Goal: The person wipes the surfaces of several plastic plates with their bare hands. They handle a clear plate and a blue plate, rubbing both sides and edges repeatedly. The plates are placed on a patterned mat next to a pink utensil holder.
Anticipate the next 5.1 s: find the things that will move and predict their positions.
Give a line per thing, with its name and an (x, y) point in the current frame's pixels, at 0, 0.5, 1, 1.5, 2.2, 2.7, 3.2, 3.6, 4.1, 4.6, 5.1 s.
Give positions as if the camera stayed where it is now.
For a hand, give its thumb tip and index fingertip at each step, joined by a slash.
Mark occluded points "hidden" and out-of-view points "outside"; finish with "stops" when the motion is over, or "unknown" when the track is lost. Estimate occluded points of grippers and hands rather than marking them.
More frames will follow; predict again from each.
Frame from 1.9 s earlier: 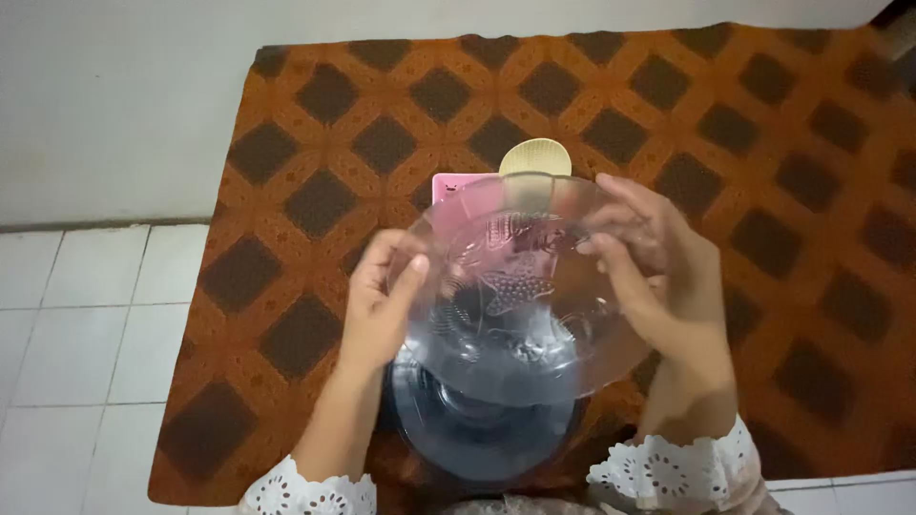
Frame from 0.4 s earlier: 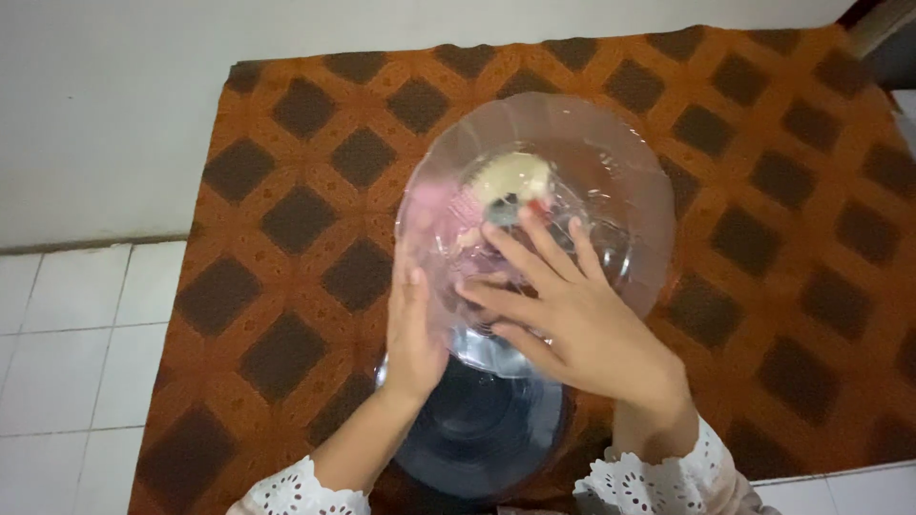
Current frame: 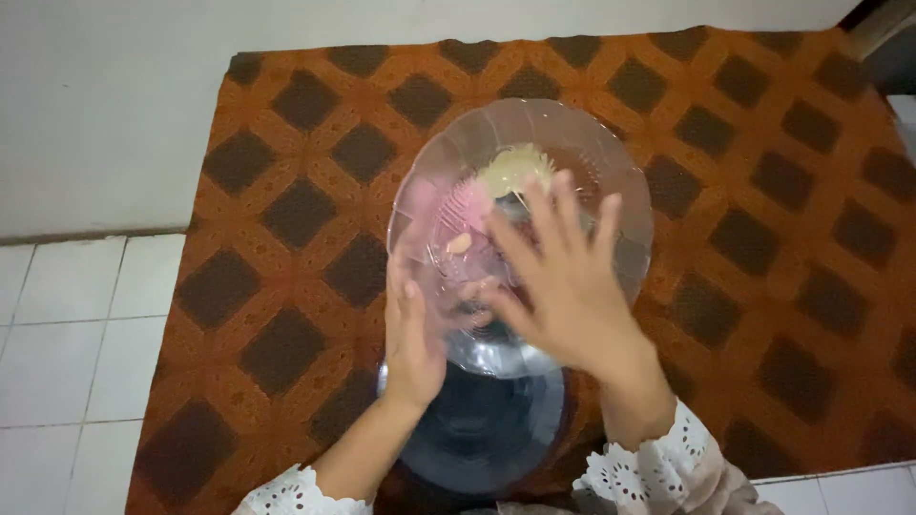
clear floral-embossed plate: (520, 237) (533, 256) (509, 254) (515, 263) (582, 315) (586, 314) (591, 315) (619, 305) (623, 296) (608, 296) (614, 294)
left hand: (412, 281)/(418, 214) (422, 301)/(428, 237) (395, 293)/(400, 235) (409, 304)/(423, 246) (469, 313)/(482, 269) (480, 297)/(495, 269) (510, 296)/(520, 268) (515, 317)/(525, 273) (540, 339)/(555, 287) (476, 299)/(485, 276) (459, 306)/(458, 280)
right hand: (483, 292)/(493, 207) (517, 284)/(521, 201) (531, 342)/(491, 307) (498, 377)/(458, 344) (654, 291)/(657, 221) (660, 254)/(653, 215) (645, 253)/(631, 242) (690, 246)/(676, 248) (696, 234)/(677, 228) (667, 246)/(645, 225) (613, 247)/(597, 238)

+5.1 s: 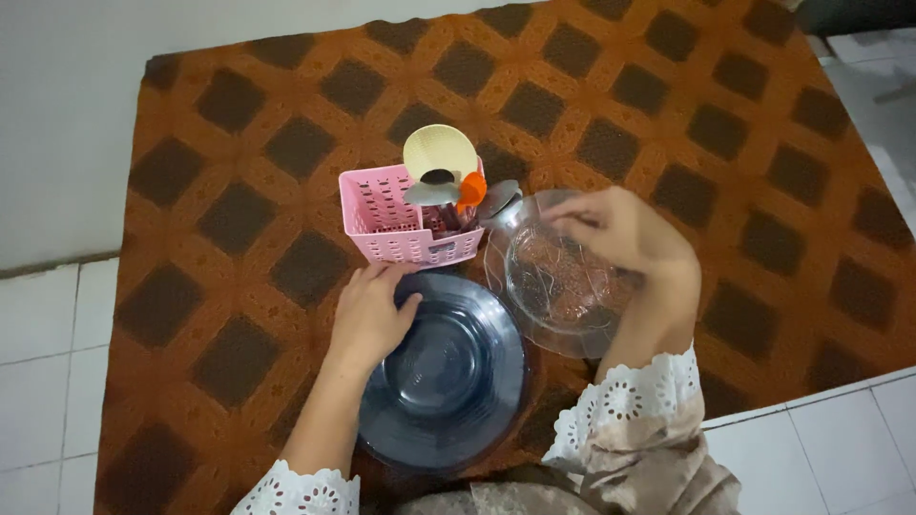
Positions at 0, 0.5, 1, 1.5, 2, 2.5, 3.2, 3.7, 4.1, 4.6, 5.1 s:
clear ridged plate: (435, 368) (435, 368) (435, 368) (435, 368) (435, 368) (435, 368) (435, 368) (435, 368) (435, 368) (428, 362) (421, 390)
left hand: (417, 301)/(415, 275) (405, 293)/(416, 282) (415, 293)/(417, 285) (397, 296)/(397, 292) (382, 278)/(392, 272) (384, 279)/(392, 275) (379, 303)/(376, 284) (382, 305)/(382, 290) (372, 307)/(370, 293) (380, 301)/(389, 293) (374, 289)/(384, 278)
right hand: (563, 225)/(547, 217) (458, 288)/(460, 284) (455, 296)/(461, 289) (444, 297)/(446, 287) (436, 283)/(437, 271) (426, 252)/(430, 235) (449, 248)/(448, 224) (456, 262)/(456, 242) (434, 313)/(431, 293) (431, 310)/(418, 276) (410, 324)/(404, 290)

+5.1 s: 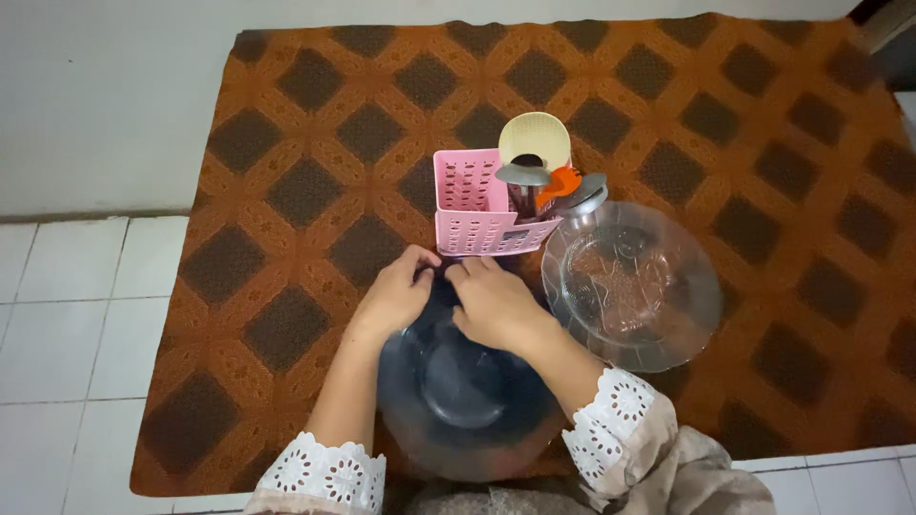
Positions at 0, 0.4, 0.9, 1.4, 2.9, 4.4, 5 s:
clear ridged plate: (468, 376) (469, 388) (490, 328) (487, 266) (517, 233) (521, 246) (502, 234)
left hand: (430, 274)/(438, 265) (435, 275)/(442, 268) (440, 295)/(475, 259) (382, 255)/(421, 207) (427, 281)/(426, 221) (416, 291)/(426, 227) (406, 275)/(407, 215)
right hand: (460, 312)/(456, 279) (460, 326)/(460, 294) (524, 244)/(499, 226) (489, 314)/(471, 244) (533, 275)/(525, 203) (508, 278)/(521, 191) (534, 299)/(503, 244)

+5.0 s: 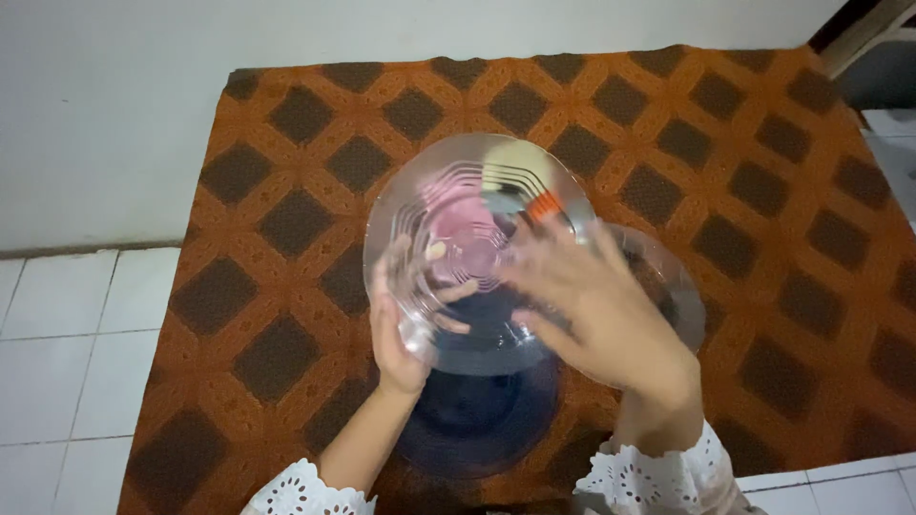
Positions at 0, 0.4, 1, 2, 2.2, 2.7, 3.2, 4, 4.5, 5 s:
clear ridged plate: (484, 253) (516, 279) (496, 280) (526, 298) (514, 292) (520, 289) (501, 288) (500, 283) (507, 286) (509, 280)
left hand: (396, 294)/(397, 237) (425, 312)/(441, 260) (391, 321)/(371, 246) (415, 325)/(450, 336) (394, 303)/(467, 329) (405, 307)/(461, 316) (376, 302)/(439, 320) (371, 297)/(443, 323) (381, 298)/(460, 313) (391, 293)/(431, 284)
right hand: (520, 316)/(489, 263) (447, 361)/(423, 283) (595, 412)/(554, 352) (443, 330)/(428, 275) (520, 258)/(519, 185) (439, 341)/(420, 279) (452, 305)/(468, 219) (433, 328)/(436, 246) (514, 253)/(524, 180) (417, 333)/(403, 283)

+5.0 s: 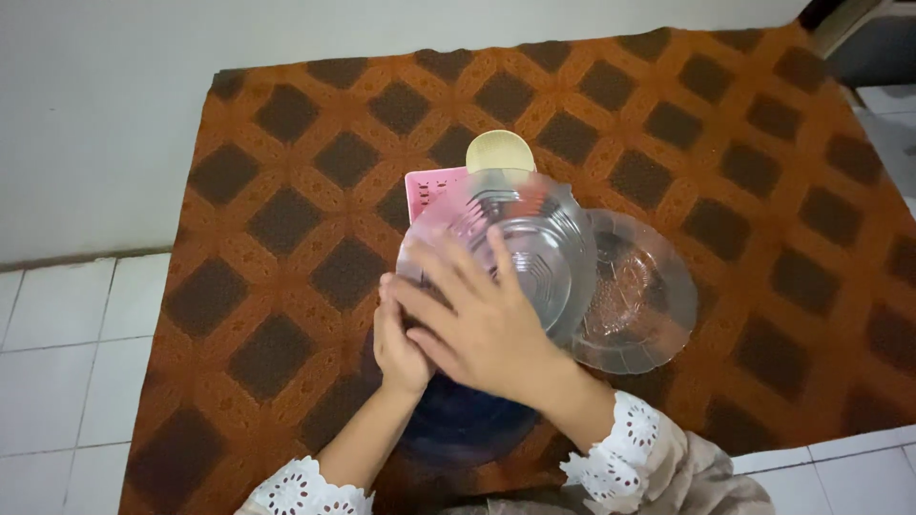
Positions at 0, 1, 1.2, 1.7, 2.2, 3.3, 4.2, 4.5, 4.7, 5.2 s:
clear ridged plate: (497, 275) (500, 338) (524, 353) (493, 286) (490, 287) (500, 294) (595, 292) (612, 290) (616, 288) (598, 287)
left hand: (381, 293)/(422, 282) (350, 328)/(412, 308) (336, 322)/(414, 241) (403, 322)/(394, 230) (400, 329)/(404, 239) (415, 325)/(412, 236) (499, 329)/(514, 283) (504, 340)/(514, 287) (463, 311)/(477, 294) (426, 298)/(411, 267)
right hand: (404, 331)/(387, 283) (616, 372)/(614, 346) (636, 443)/(637, 437) (555, 359)/(526, 264) (451, 352)/(405, 296) (547, 298)/(520, 261) (627, 224)/(602, 203) (656, 216)/(634, 195) (660, 219)/(644, 201) (634, 231)/(618, 221)

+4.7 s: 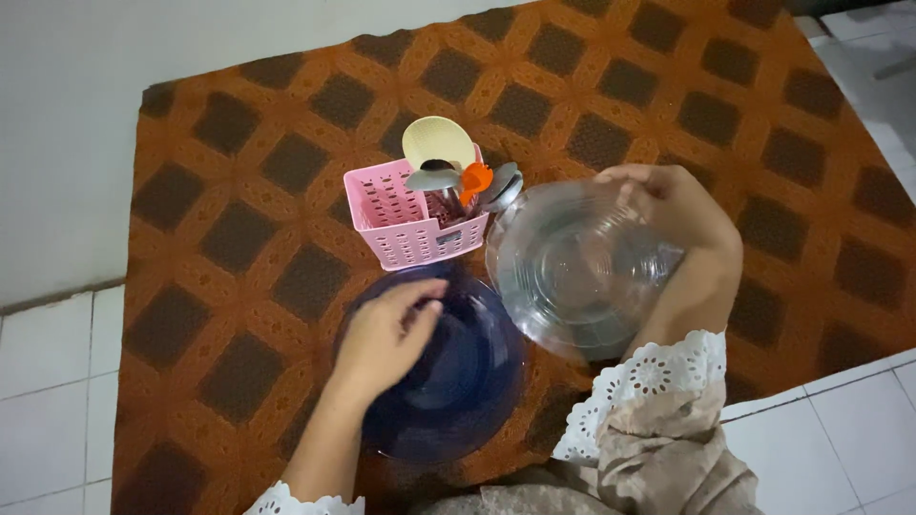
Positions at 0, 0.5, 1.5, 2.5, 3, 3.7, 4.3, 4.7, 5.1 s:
clear ridged plate: (588, 269) (572, 269) (575, 295) stops
translucent blue plate: (429, 363) (429, 364) (462, 361) (454, 270) (441, 255) (440, 258) (450, 271) (476, 285) (433, 271)
left hand: (432, 314)/(445, 294) (395, 304)/(378, 273) (396, 301)/(400, 288) (382, 308)/(398, 267) (374, 327)/(374, 290) (376, 320)/(378, 288) (358, 334)/(387, 292) (391, 339)/(413, 304) (341, 329)/(370, 291)
right hand: (626, 192)/(609, 175) (604, 206)/(586, 198) (539, 286)/(513, 231) (407, 309)/(394, 227) (432, 279)/(422, 197) (480, 248)/(464, 181) (448, 423)/(415, 386) (429, 291)/(419, 204) (444, 405)/(422, 380)

